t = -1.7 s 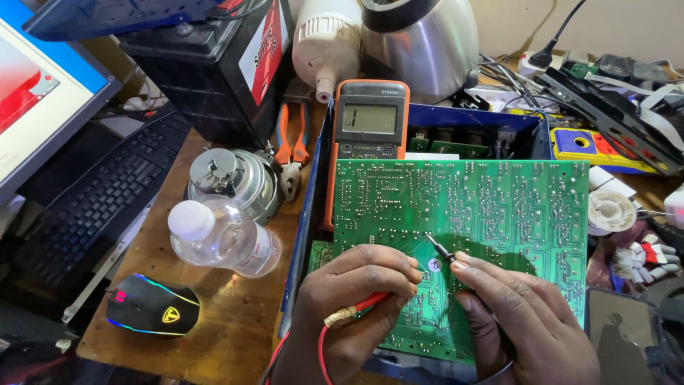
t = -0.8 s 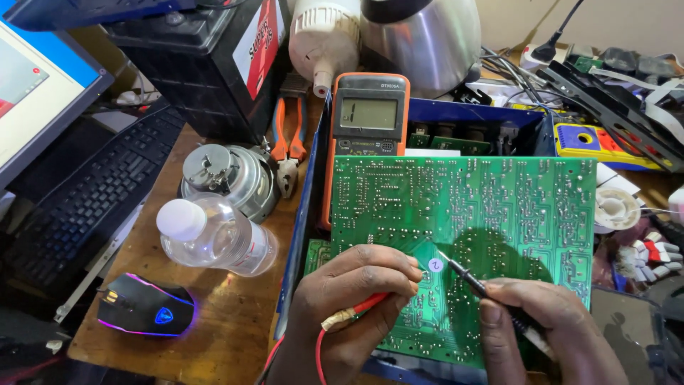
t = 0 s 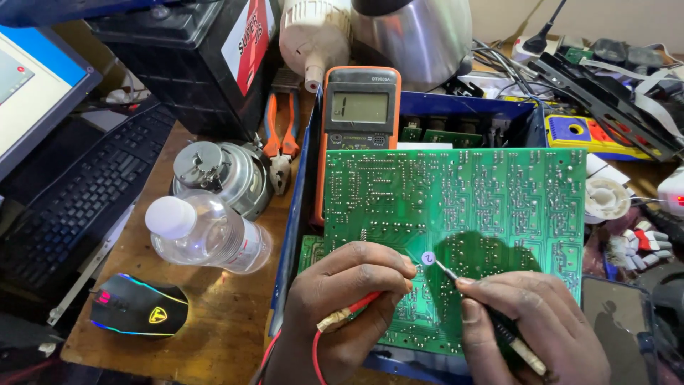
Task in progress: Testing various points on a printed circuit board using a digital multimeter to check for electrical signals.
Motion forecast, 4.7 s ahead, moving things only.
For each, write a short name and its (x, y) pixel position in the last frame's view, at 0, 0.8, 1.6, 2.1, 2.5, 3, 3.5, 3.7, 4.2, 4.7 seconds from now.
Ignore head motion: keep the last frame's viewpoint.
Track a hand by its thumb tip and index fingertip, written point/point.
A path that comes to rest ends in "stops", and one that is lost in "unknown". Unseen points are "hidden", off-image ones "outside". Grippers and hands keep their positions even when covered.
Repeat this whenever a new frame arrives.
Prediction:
red multimeter probe: (364, 303) (365, 301) (361, 310) (366, 307) (364, 312) (363, 312) (364, 311) (364, 310) (366, 306) (379, 213)
black multimeter probe: (486, 308) (489, 335) (486, 325) (486, 326) (481, 322) (481, 321) (482, 325) (481, 329) (482, 329) (534, 247)
left hand: (403, 287)/(409, 300) (404, 289)/(408, 300) (403, 299)/(407, 312) (405, 298)/(410, 310) (401, 301)/(409, 316) (401, 302)/(412, 314) (403, 302)/(413, 312) (405, 301)/(411, 312) (408, 299)/(410, 309) (409, 207)/(425, 174)
right hand: (466, 295)/(461, 283) (470, 305)/(458, 315) (466, 302)/(459, 305) (464, 302)/(456, 302) (465, 308)/(455, 302) (465, 309)/(455, 303) (461, 311)/(453, 305) (460, 308)/(452, 309) (463, 307)/(454, 311) (510, 248)/(497, 208)

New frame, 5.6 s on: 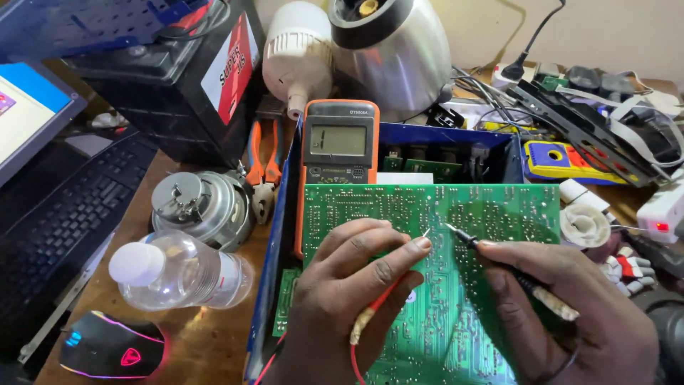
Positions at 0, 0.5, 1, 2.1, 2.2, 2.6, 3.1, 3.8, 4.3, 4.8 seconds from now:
red multimeter probe: (384, 294) (394, 296) (397, 286) (384, 283) (382, 283) (381, 283) stops
black multimeter probe: (508, 268) (506, 277) (497, 277) (478, 274) (477, 270) (477, 272) (481, 280) (481, 279) (480, 281) (491, 287)
left hand: (417, 274)/(427, 244) (424, 279)/(430, 235) (427, 276)/(425, 230) (408, 274)/(413, 236) (406, 272)/(410, 237) (404, 273)/(411, 247) (407, 272)/(417, 243) stops
right hand: (497, 267)/(490, 246) (497, 283)/(492, 257) (487, 278)/(483, 258) (477, 286)/(463, 251) (479, 286)/(465, 252) (479, 281)/(464, 253) (479, 291)/(468, 261) (480, 288)/(469, 261) (476, 286)/(465, 258) (491, 287)/(478, 270)

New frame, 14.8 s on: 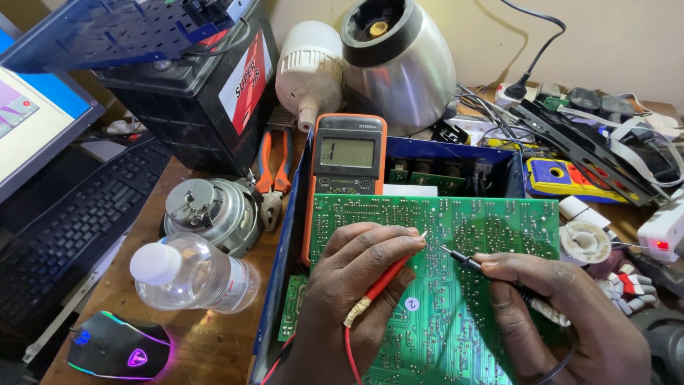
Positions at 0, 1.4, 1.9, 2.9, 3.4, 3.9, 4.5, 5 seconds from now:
red multimeter probe: (388, 276) (388, 293) (377, 291) stops
left hand: (413, 268)/(423, 245) (422, 279)/(433, 255) (408, 283)/(419, 267) (413, 288)/(423, 271) stops
right hand: (501, 280)/(489, 265) (508, 281)/(493, 272) (503, 284)/(491, 273) (501, 286)/(488, 279) (491, 289)/(479, 277) (486, 290)/(476, 277) (491, 288)/(480, 274) (500, 287)/(486, 277)

